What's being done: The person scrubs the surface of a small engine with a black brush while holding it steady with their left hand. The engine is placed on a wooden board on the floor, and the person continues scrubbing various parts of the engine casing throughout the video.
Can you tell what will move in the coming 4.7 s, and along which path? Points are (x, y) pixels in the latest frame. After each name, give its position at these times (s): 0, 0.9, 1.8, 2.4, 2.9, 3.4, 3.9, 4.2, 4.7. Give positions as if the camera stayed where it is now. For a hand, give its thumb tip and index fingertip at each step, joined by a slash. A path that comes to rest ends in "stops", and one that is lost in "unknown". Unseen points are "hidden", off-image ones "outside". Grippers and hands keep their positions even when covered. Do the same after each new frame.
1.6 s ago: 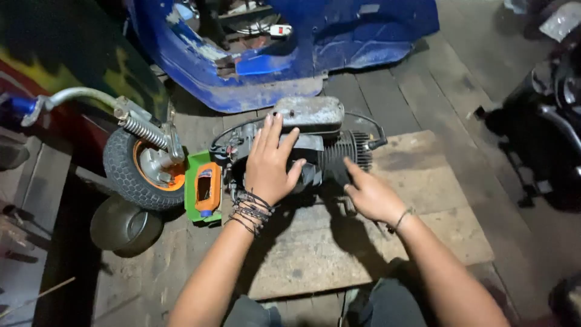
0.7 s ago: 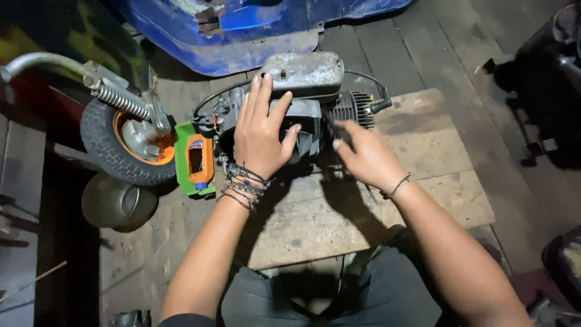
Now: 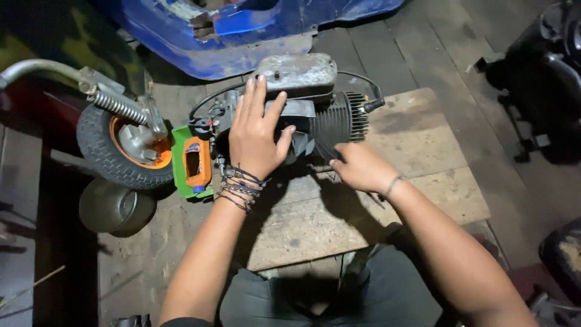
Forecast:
black brush: (329, 153) (328, 138) (345, 120) (366, 131) (343, 150) (347, 151) (341, 158) (329, 167) (333, 158)
right hand: (334, 163)/(337, 153) (328, 154)/(330, 115) (349, 137)/(366, 89) (340, 127)/(342, 120) (323, 132)/(325, 134) (331, 139)/(326, 139) (323, 147)/(322, 148) (317, 154)/(323, 157) (324, 139)/(328, 143)

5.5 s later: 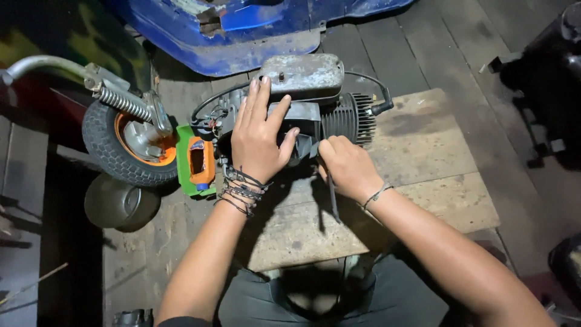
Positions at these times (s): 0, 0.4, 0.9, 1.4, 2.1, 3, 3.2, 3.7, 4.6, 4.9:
black brush: (330, 186) (329, 184) (326, 181) (330, 174) (328, 173) (321, 176) (324, 177) (327, 178) (324, 178) (324, 173)
left hand: (296, 126)/(288, 96) (296, 124)/(289, 95) (296, 126)/(289, 97) (301, 136)/(298, 99) (301, 137)/(298, 107) (303, 139)/(298, 103) stops

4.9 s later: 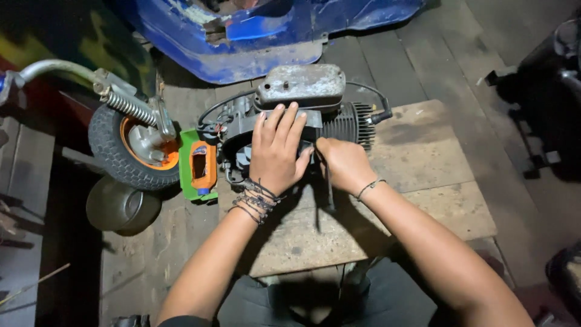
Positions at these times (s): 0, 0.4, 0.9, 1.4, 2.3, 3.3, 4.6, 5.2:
black brush: (328, 179) (337, 185) (371, 159) (339, 197) (350, 176) (333, 177) (330, 173) (344, 172)
right hand: (325, 162)/(326, 156) (332, 170)/(331, 167) (341, 159)/(343, 157) (333, 180)/(331, 177) (337, 169)/(336, 167) (330, 169)/(329, 168) (327, 158)/(326, 159) (329, 159)/(330, 164)

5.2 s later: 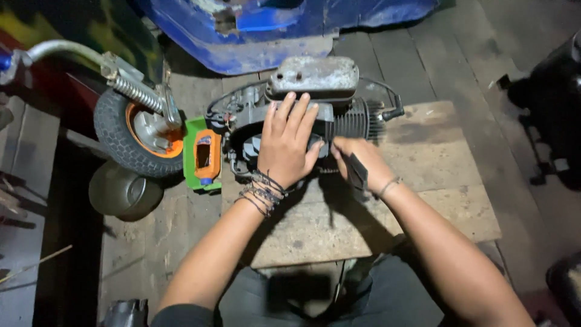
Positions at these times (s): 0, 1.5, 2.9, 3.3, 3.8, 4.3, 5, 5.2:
black brush: (353, 167) (342, 180) (338, 172) (341, 182) (333, 185) (347, 171) (337, 179) (345, 176)
right hand: (339, 153)/(340, 159) (334, 156)/(335, 156) (333, 158)/(332, 159) (334, 167)/(337, 166) (332, 169)/(334, 169) (338, 160)/(338, 163) (334, 163)/(334, 164) (339, 161)/(338, 162)

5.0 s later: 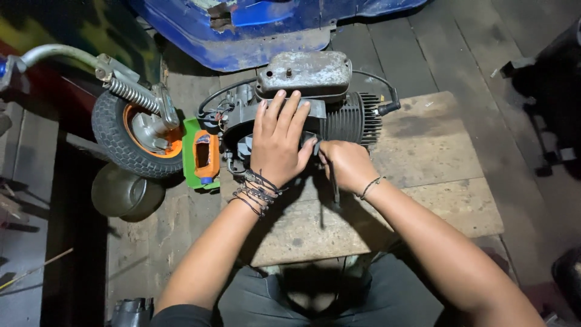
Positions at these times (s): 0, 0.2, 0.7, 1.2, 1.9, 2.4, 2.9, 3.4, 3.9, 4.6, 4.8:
black brush: (332, 178) (340, 175) (332, 177) (341, 166) (326, 165) (337, 157) (364, 177) (350, 181) (340, 164) (334, 170) (329, 180)
right hand: (329, 161)/(328, 162) (334, 160)/(332, 160) (328, 163)/(329, 161) (333, 157)/(333, 159) (325, 155)/(328, 157) (331, 150)/(331, 152) (343, 166)/(344, 173) (334, 158)/(340, 165) (329, 152)/(331, 156) (328, 149)/(330, 151) (331, 159)/(332, 160)

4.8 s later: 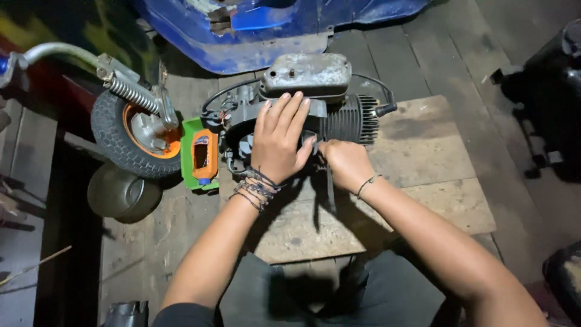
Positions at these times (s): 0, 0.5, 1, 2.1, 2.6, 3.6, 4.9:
black brush: (329, 180) (328, 172) (331, 158) (361, 138) (336, 193) (334, 181) (336, 166)
right hand: (331, 159)/(331, 161) (327, 154)/(327, 150) (329, 146)/(327, 142) (335, 137)/(332, 135) (333, 169)/(333, 167) (327, 157)/(333, 155) (327, 152)/(326, 152)

